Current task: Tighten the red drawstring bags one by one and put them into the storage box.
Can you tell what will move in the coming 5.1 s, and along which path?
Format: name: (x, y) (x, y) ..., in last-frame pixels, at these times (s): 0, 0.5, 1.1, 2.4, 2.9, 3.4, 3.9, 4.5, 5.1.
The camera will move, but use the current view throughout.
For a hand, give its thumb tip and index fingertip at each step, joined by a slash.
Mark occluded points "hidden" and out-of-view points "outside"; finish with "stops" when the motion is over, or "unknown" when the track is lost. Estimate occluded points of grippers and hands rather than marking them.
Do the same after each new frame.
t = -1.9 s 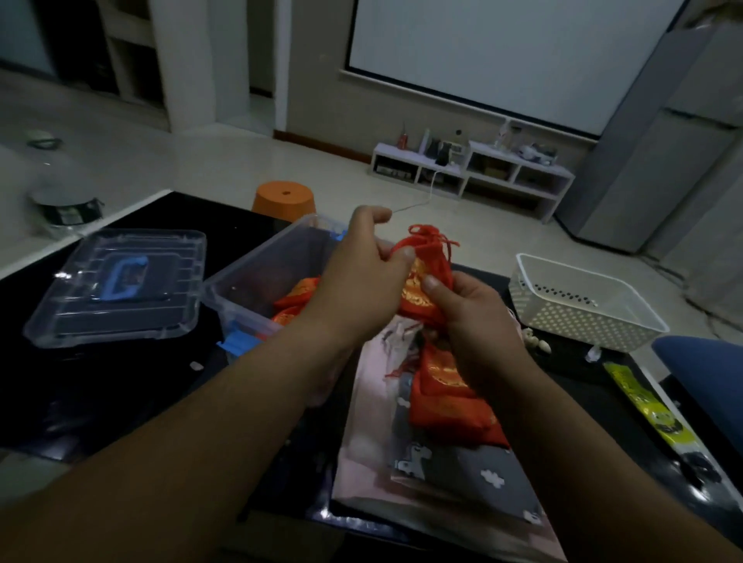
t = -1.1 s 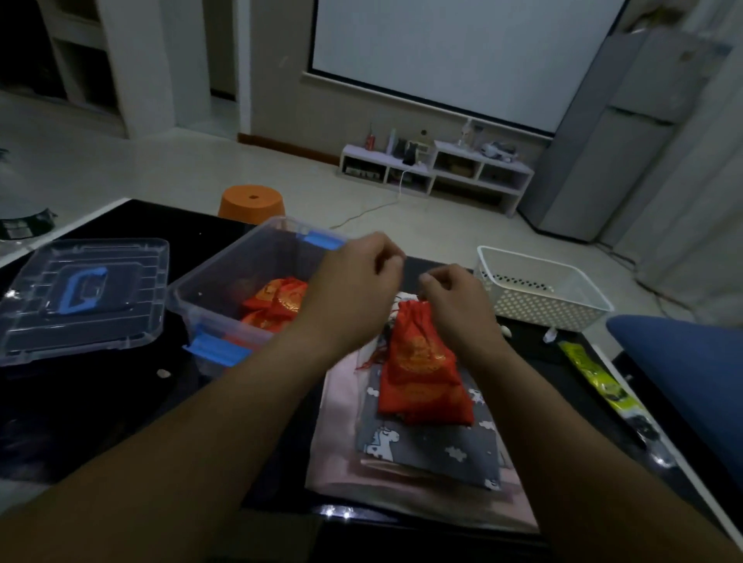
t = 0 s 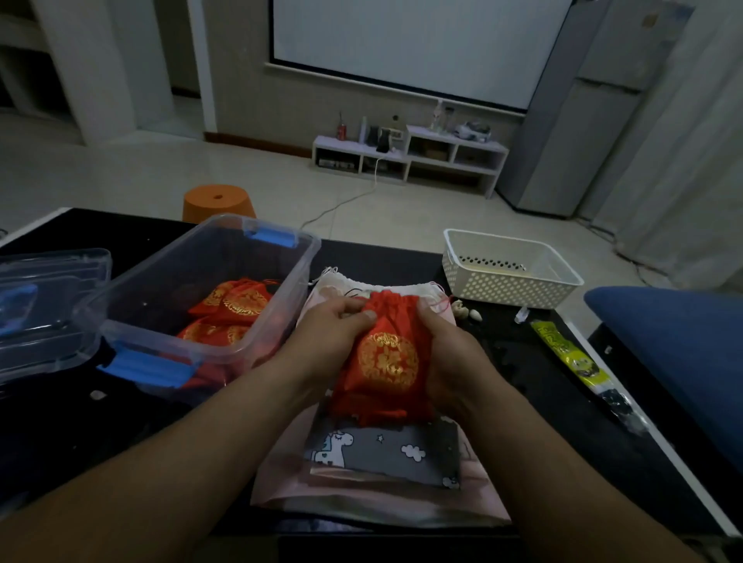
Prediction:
red drawstring bag with gold emblem: (387, 354) (379, 362) (385, 363) (387, 373) (385, 365) (376, 369) (364, 376) (347, 379) (365, 391)
left hand: (373, 313)/(380, 309) (352, 288)/(376, 296) (320, 284)/(355, 328) (413, 298)/(410, 298) (403, 282)/(417, 294) (383, 270)/(397, 281) (361, 275)/(369, 296) (406, 269)/(398, 267) (390, 325)/(384, 336)
right hand: (414, 299)/(389, 312) (414, 301)/(398, 304) (455, 311)/(431, 313) (416, 281)/(397, 276) (430, 295)/(410, 286) (398, 315)/(386, 313) (409, 328)/(402, 332) (393, 333)/(385, 340) (397, 328)/(393, 336)

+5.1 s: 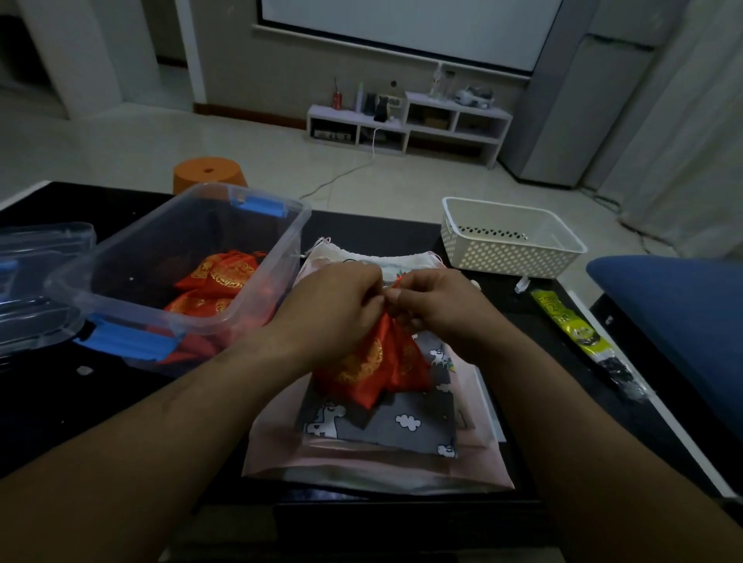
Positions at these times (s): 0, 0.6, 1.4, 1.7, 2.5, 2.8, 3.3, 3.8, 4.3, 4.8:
red drawstring bag with gold emblem: (358, 361) (352, 359) (370, 364) (357, 360) (347, 369) (351, 368) (361, 353) (374, 345) (370, 288) (224, 202)
left hand: (383, 294)/(376, 305) (388, 310)/(385, 303) (380, 310)/(386, 313) (381, 307)/(381, 314) (376, 315)/(373, 321) (375, 310)/(375, 316) (361, 306)/(363, 312) (387, 289)/(384, 308) (343, 229)/(347, 242) (125, 150)/(123, 139)
right hand: (391, 296)/(387, 305) (393, 302)/(388, 309) (383, 303)/(374, 303) (386, 299)/(382, 301) (385, 303)/(382, 308) (385, 298)/(381, 303) (395, 294)/(388, 297) (406, 282)/(400, 293) (378, 264)/(366, 277) (231, 182)/(234, 211)

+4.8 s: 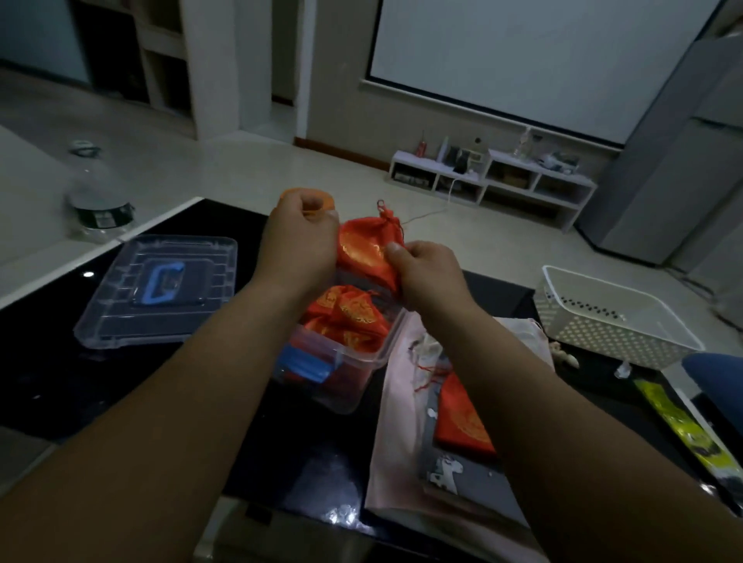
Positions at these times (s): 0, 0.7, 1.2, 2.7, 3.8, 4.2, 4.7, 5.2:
red drawstring bag with gold emblem: (368, 248) (348, 317) stops
red drawstring bag with gold emblem: (462, 416) (462, 416) (462, 405) (465, 400) (458, 403) (447, 396) (445, 391) (475, 405)
left hand: (330, 205)/(327, 196) (486, 307)/(487, 313) (465, 392)/(449, 378) (477, 341)/(486, 351) (442, 333)/(464, 341) (447, 338)/(452, 338) (422, 344)/(430, 345) (536, 377)/(537, 389)
right hand: (392, 238)/(387, 261) (519, 344)/(517, 370) (507, 384)/(518, 414) (531, 365)/(518, 362) (521, 396)/(524, 415) (543, 397)/(536, 410) (565, 409)/(564, 424) (542, 352)/(535, 359)

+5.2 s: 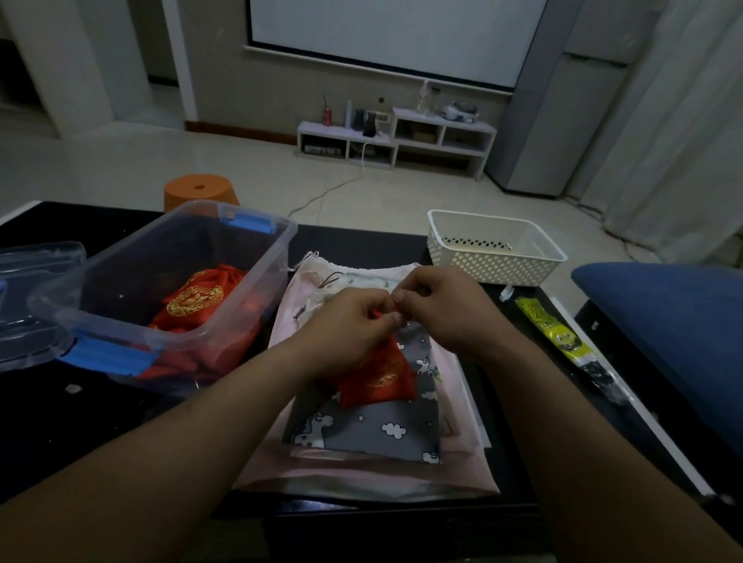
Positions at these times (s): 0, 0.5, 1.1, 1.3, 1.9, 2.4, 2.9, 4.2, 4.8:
red drawstring bag with gold emblem: (369, 358) (333, 359) (366, 370) (376, 368) (366, 377) (345, 372) stops
left hand: (397, 316)/(398, 328) (382, 280)/(391, 295) (352, 264)/(364, 275) (340, 288)/(347, 295) (375, 324)/(368, 343) (374, 277)/(384, 294) (385, 311)/(389, 300) (371, 325)/(375, 345) (380, 328)/(375, 343)
right hand: (398, 291)/(394, 299) (384, 325)/(369, 313) (389, 326)/(385, 326) (391, 337)/(388, 337) (384, 329)/(382, 329) (379, 335)/(376, 336) (384, 324)/(381, 337) (385, 318)/(386, 327) (385, 318)/(385, 322)

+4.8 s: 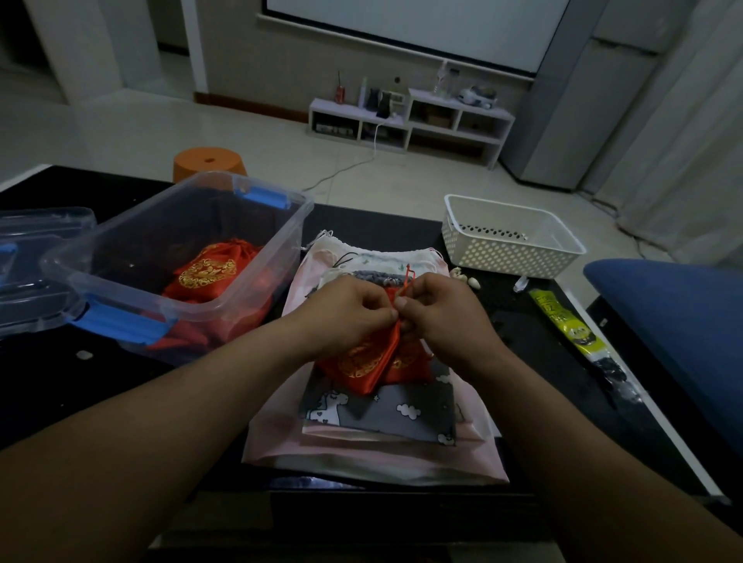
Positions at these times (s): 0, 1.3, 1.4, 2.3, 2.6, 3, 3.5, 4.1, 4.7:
red drawstring bag with gold emblem: (362, 358) (394, 363) (395, 364) (397, 372) (400, 363) (389, 353) (379, 306) (238, 198) (209, 247)
left hand: (396, 311)/(391, 326) (391, 311)/(382, 315) (391, 312)/(379, 317) (391, 314)/(376, 318) (383, 320)/(367, 325) (395, 304)/(381, 320) (365, 250)/(380, 271) (77, 143)/(80, 137) (244, 167)/(254, 168)
right hand: (402, 301)/(402, 305) (401, 302)/(398, 301) (400, 302)/(399, 302) (401, 301)/(401, 305) (411, 296)/(411, 300) (412, 283)/(411, 289) (391, 271)/(377, 276) (233, 171)/(229, 184) (357, 233)/(361, 224)

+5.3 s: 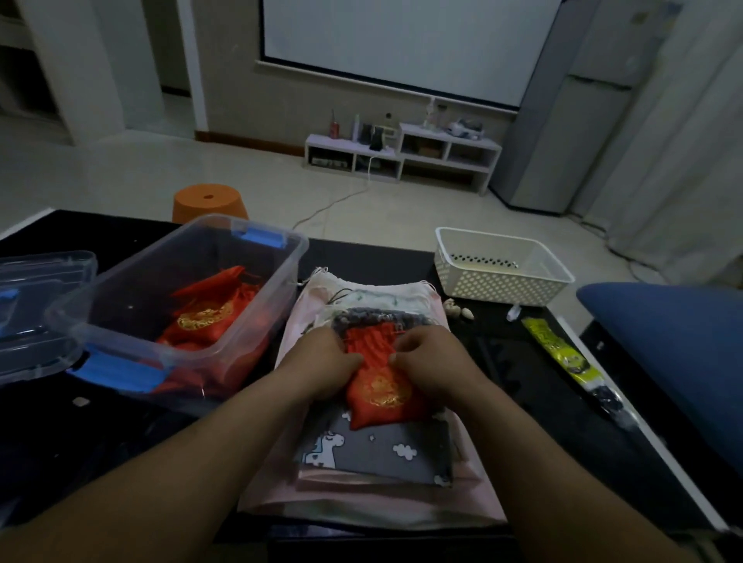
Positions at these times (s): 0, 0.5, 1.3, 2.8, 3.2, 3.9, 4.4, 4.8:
red drawstring bag with gold emblem: (381, 378) (386, 371) (389, 374) (386, 364) (383, 365) (383, 363) (384, 376) (381, 383)
left hand: (356, 359)/(342, 371) (372, 333)/(376, 334) (387, 313)/(382, 336) (356, 293)/(374, 309) (335, 296)/(345, 300) (314, 321)/(319, 318) (384, 292)/(389, 300) (397, 299)/(403, 307)
right hand: (392, 358)/(388, 359) (388, 331)/(379, 328) (396, 318)/(376, 327) (416, 300)/(411, 286) (438, 299)/(420, 302) (455, 330)/(451, 327) (426, 281)/(414, 287) (414, 304)/(399, 294)

